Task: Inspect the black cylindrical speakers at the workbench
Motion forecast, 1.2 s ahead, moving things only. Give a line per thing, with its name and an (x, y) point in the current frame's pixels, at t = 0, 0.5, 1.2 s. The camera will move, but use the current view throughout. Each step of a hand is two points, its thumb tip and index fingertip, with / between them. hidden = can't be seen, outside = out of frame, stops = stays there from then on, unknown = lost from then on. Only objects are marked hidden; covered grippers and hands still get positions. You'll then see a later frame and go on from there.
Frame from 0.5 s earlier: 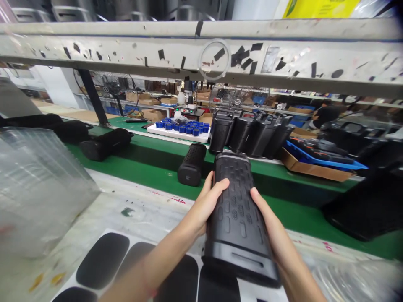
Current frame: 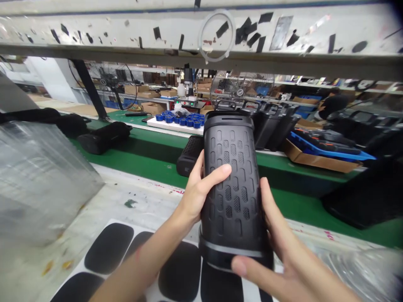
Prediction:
black cylindrical speaker with handle: (232, 189) (229, 180) (229, 187)
left hand: (231, 165)/(224, 152) (226, 163)/(217, 146) (224, 168)/(212, 138)
right hand: (236, 247)/(266, 185) (246, 237)/(261, 180) (265, 229)/(264, 185)

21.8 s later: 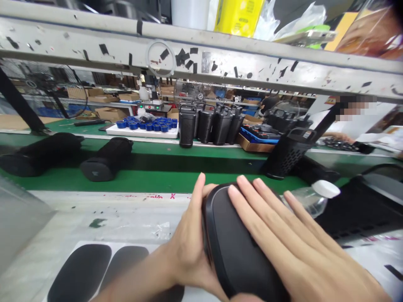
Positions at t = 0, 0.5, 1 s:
black cylindrical speaker with handle: (242, 243) (252, 248) (239, 268)
left hand: outside/(197, 184) outside/(223, 188) outside/(217, 207)
right hand: (235, 280)/(238, 200) (256, 206)/(239, 201) (279, 232)/(254, 216)

